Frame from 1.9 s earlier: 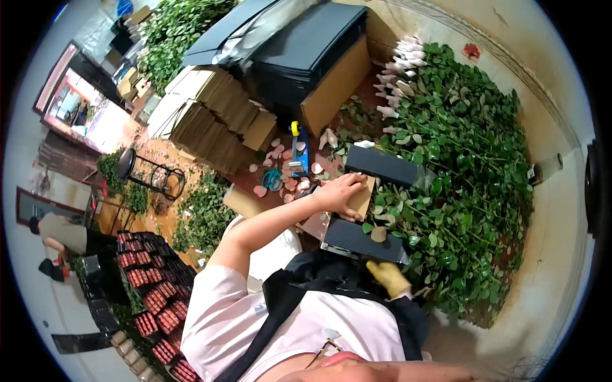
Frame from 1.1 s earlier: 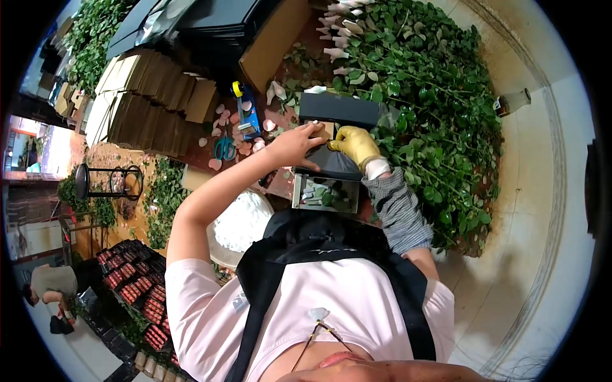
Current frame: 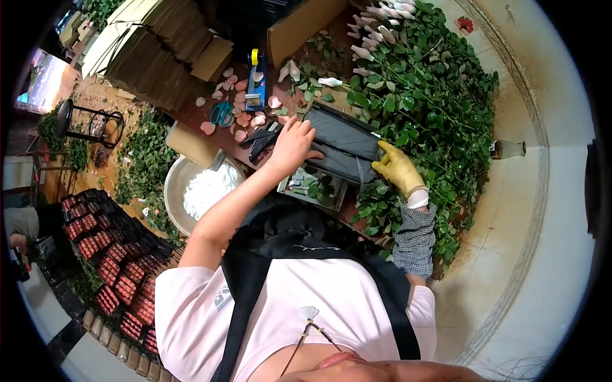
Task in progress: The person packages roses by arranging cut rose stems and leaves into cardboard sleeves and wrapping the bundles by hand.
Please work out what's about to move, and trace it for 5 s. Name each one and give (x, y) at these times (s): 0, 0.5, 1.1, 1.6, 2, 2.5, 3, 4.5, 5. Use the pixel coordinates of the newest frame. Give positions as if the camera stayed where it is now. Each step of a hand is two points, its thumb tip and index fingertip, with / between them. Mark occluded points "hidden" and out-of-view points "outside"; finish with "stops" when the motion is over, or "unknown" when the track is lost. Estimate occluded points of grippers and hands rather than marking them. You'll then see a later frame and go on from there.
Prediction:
black stapler: (260, 141) (266, 132) (291, 139) (290, 153) (282, 169) (269, 154) (290, 121) (364, 180) (359, 181)
left hand: (321, 155)/(310, 135) (264, 143)/(252, 128) (277, 152)/(276, 121) (286, 167)/(285, 150) (259, 170)/(271, 151) (250, 148)/(265, 131) (292, 114)/(294, 123) (346, 153)/(351, 149) (342, 144)/(348, 138)
right hand: (375, 165)/(380, 142) (327, 152)/(321, 130) (329, 148)/(323, 128) (328, 148)/(321, 129) (327, 149)/(321, 130) (328, 147)/(321, 129) (328, 141)/(322, 128) (367, 208)/(374, 201) (367, 200)/(364, 196)

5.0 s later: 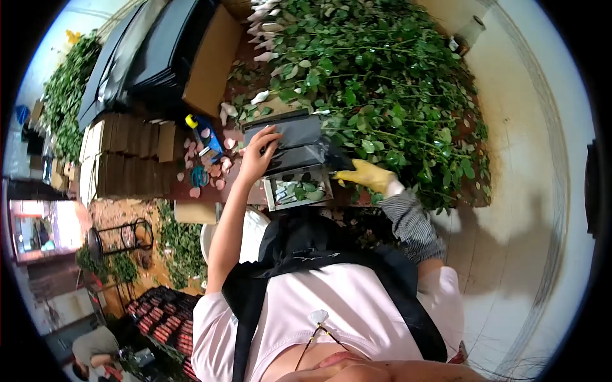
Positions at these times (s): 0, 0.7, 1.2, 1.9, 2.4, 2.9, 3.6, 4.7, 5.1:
rose bundle in black wrapper: (291, 143) (278, 140) (278, 140) (278, 140) (278, 140) (278, 140) (292, 147) (290, 145) (346, 131)
black stapler: (337, 160) (243, 194) (239, 174) stops
left hand: (276, 143)/(279, 135) (250, 202)/(233, 192) (226, 199)/(212, 193) (227, 192)/(224, 188) (206, 170)/(208, 167) (232, 159)/(237, 166) (335, 120)/(329, 92) (255, 167)/(252, 171) (297, 172)/(291, 170)
right hand: (341, 174)/(341, 171) (211, 181)/(203, 167) (194, 160)/(197, 167) (286, 159)/(307, 163) (186, 143)/(190, 149) (213, 183)/(216, 186) (362, 144)/(353, 155) (356, 168)/(348, 169) (377, 165)/(369, 164)

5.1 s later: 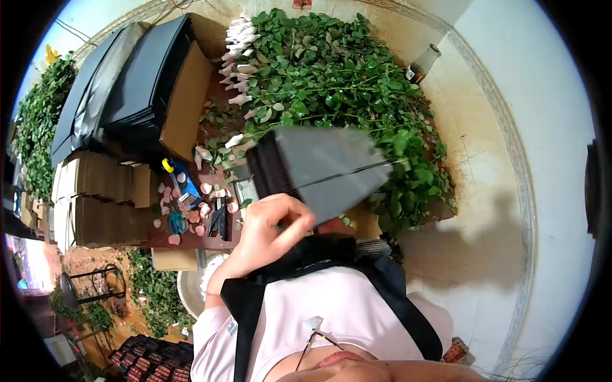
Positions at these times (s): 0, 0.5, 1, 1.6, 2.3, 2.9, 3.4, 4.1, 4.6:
rose bundle in black wrapper: (327, 172) (394, 151) (360, 181) (308, 225) outside outside outside hidden hidden
left hand: (311, 218)/(303, 216) (336, 188)/(312, 132) (270, 219)/(261, 176) (307, 307)/(259, 267) outside outside outside (214, 355)/(219, 353) (242, 288)/(243, 285)
right hand: (354, 199)/(347, 199) (402, 200)/(394, 196) (394, 202)/(388, 196) (303, 200)/(290, 190) outside unknown

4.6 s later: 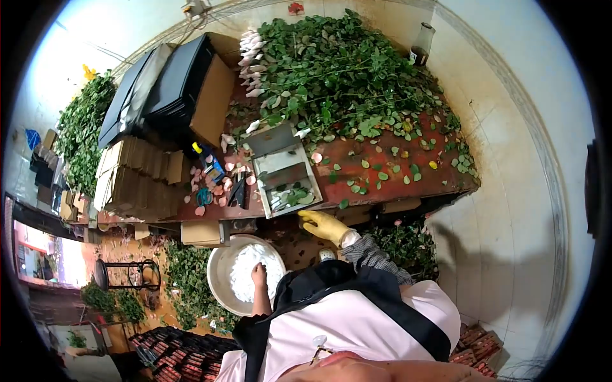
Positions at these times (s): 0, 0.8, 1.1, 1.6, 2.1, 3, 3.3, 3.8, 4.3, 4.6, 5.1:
clear plastic sheet: hidden hidden hidden (92, 103) (174, 68) hidden hidden (280, 103) (299, 118) (306, 125) (306, 125)
black corrugated sheet: hidden hidden hidden hidden hidden (224, 126) (198, 130) (250, 101) (271, 159) (284, 172) (281, 161)
left hand: (260, 262)/(262, 261) (157, 179)/(158, 176) (114, 123)/(102, 114) (94, 111)/(95, 102) (223, 101)/(231, 90) (142, 139)/(146, 139) (155, 114)/(154, 104) (184, 111)/(183, 101) (273, 178)/(276, 174) (284, 180)/(278, 156) (285, 179)/(279, 155)
right hand: (305, 226)/(301, 212) (268, 153)/(266, 140) (273, 155)/(270, 143) (274, 155)/(270, 143) (202, 60)/(208, 55) (284, 134)/(270, 129) (277, 90)/(267, 79) (261, 88)/(259, 84) (259, 154)/(257, 150) (270, 153)/(268, 144) (316, 157)/(321, 160)

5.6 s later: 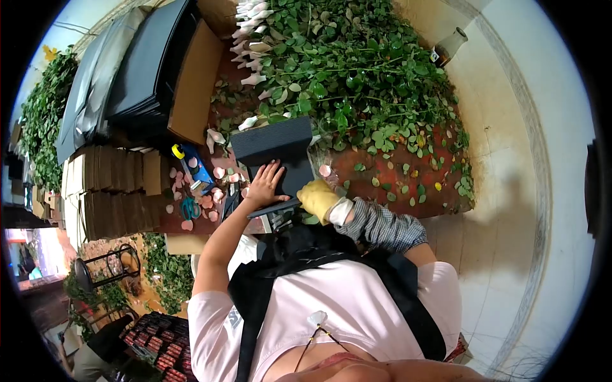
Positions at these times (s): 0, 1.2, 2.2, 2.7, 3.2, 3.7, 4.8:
black corrugated sheet: (282, 170) (286, 179) (292, 183) (280, 180) (289, 167) (292, 156) (292, 156)
small brown cardboard divider: (152, 173) (148, 168) (272, 183) (272, 181) (270, 177) (271, 180) (272, 171)
leafy rose stem: hidden hidden hidden hidden hidden (341, 93) (353, 167)
left hand: (289, 197)/(282, 166) (154, 178)/(143, 175) (268, 183)/(263, 185) (276, 188)/(275, 186) (282, 195)/(271, 185) (280, 197)/(273, 188) (281, 200)/(280, 193)
right hand: (305, 208)/(308, 200) (300, 193)/(280, 166) (296, 185)/(284, 167) (284, 182)/(274, 168) (299, 209)/(287, 197) (340, 94)/(336, 92) (330, 72)/(328, 66)

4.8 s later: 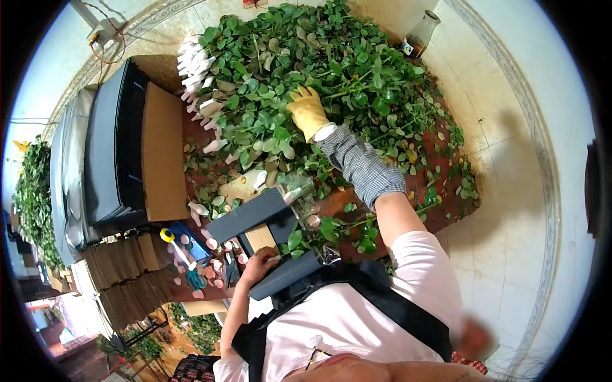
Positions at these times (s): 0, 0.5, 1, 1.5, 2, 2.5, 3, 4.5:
leafy rose stem: (298, 100) (327, 224) (328, 227) stops
loose bunch of leafy roses: hidden hidden (316, 133) (310, 124) (299, 92) (322, 144) stops
right hand: (293, 114)/(290, 107) (336, 219)/(335, 218) (330, 181)/(327, 172) (323, 116)/(313, 106) (301, 84)/(286, 77) (339, 167)/(333, 148) (338, 142)/(336, 139) (336, 151)/(329, 141)

